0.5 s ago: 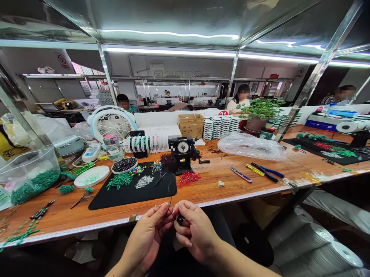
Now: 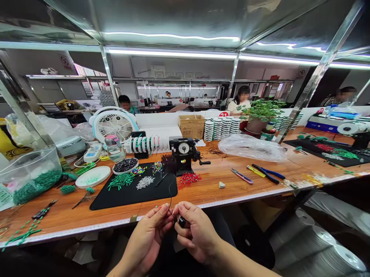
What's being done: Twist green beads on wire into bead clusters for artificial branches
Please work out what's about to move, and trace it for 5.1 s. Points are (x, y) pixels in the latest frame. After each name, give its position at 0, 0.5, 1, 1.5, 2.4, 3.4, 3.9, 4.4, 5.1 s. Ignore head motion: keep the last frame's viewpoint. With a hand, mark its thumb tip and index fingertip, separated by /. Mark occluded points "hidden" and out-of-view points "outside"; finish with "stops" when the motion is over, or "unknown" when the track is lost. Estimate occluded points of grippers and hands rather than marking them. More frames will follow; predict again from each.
thin dark cord with red and green beads: (166, 209) (168, 210) (158, 209) (162, 211) (164, 244) (164, 245) (155, 229) (176, 226) hidden
left hand: (168, 209)/(169, 208) (169, 209)/(170, 209) (161, 205)/(161, 205) (162, 205)/(163, 206) (166, 239)/(166, 241) (164, 241)/(165, 240) (158, 228)/(159, 230) (171, 224)/(175, 226) (210, 228)/(205, 237)
right hand: (179, 205)/(178, 214) (179, 207)/(179, 214) (185, 217)/(190, 227) (181, 219)/(174, 231) (173, 241)/(172, 253) (175, 242)/(174, 258) (182, 236)/(180, 255) (172, 256)/(179, 257) (225, 202)/(225, 201)

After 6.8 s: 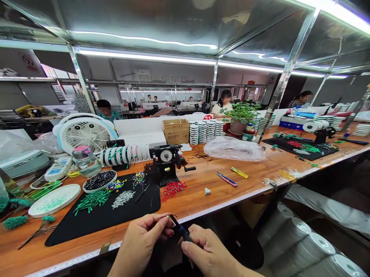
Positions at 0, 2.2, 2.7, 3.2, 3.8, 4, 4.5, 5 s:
thin dark cord with red and green beads: (164, 218) hidden hidden hidden (212, 181) (212, 180) (212, 172) (214, 172)
blue-handled pliers: (183, 232) (207, 246) (259, 167) (263, 165) stops
pink and purple thread snips: (227, 179) (227, 179) (227, 179) (223, 173) (226, 168) (226, 167) (223, 173) (226, 168)
left hand: (172, 217)/(174, 221) (191, 249)/(175, 249) unknown
right hand: (185, 247)/(194, 263) (208, 268)/(227, 269) (252, 171)/(252, 175) (227, 175)/(227, 175) (212, 175)/(216, 179) (213, 173)/(216, 178) (217, 175)/(218, 185) (221, 171)/(221, 180)

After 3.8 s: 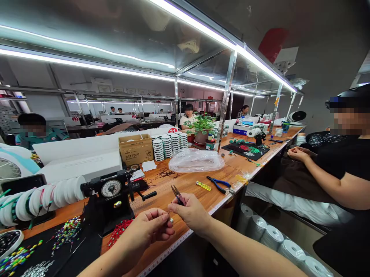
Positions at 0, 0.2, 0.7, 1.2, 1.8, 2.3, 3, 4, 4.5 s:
thin dark cord with red and green beads: (168, 215) (168, 214) (169, 202) (173, 200) (167, 205) (168, 183) stops
pink and purple thread snips: (180, 198) (180, 197) (175, 206) (180, 199) (191, 197) stops
yellow lighter: (203, 185) (203, 185) (203, 185) (203, 185) (199, 184) (176, 187) (175, 191) stops
left hand: (172, 214)/(170, 222) (171, 211)/(170, 218) (172, 202)/(170, 208) (176, 199)/(172, 205) (170, 200)/(166, 208) (169, 185)/(169, 190) (172, 186)/(173, 191) stops
right hand: (168, 207)/(173, 210) (170, 203)/(174, 209) (176, 203)/(179, 215) (182, 194)/(184, 205) (199, 183)/(200, 181) (177, 178)/(171, 193) (175, 183)/(172, 193) stops

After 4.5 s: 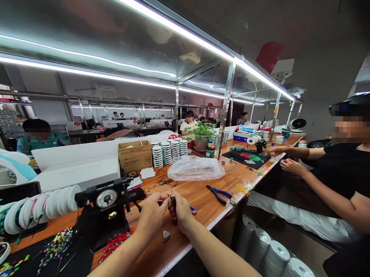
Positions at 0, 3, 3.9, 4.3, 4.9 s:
thin dark cord with red and green beads: (168, 195) hidden outside outside hidden
yellow lighter: (173, 202) (205, 202) stops
left hand: (169, 198)/(171, 204) outside outside outside outside
right hand: (174, 191)/(170, 205) outside outside outside outside

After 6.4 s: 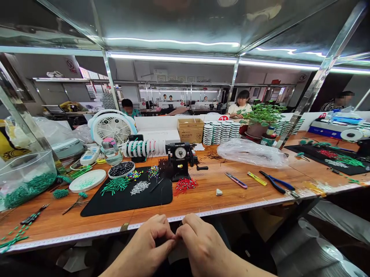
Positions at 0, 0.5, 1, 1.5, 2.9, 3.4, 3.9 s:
thin dark cord with red and green beads: hidden hidden (176, 219) (174, 230) hidden hidden hidden
left hand: (179, 238)/(171, 253) (180, 235)/(179, 238) (177, 228)/(172, 243) (174, 231)/(169, 246) unknown
right hand: (189, 242)/(179, 244) (191, 222)/(183, 226) (183, 219)/(179, 222) (176, 232)/(173, 242) (157, 179)/(159, 181) (155, 179)/(156, 181) (152, 176)/(151, 179)

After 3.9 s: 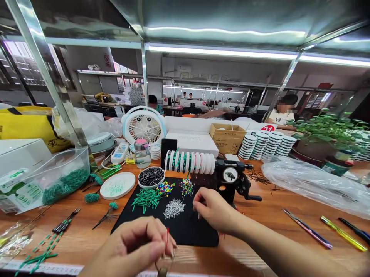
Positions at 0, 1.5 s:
right hand: (196, 200)/(195, 204) (213, 152)/(210, 153)

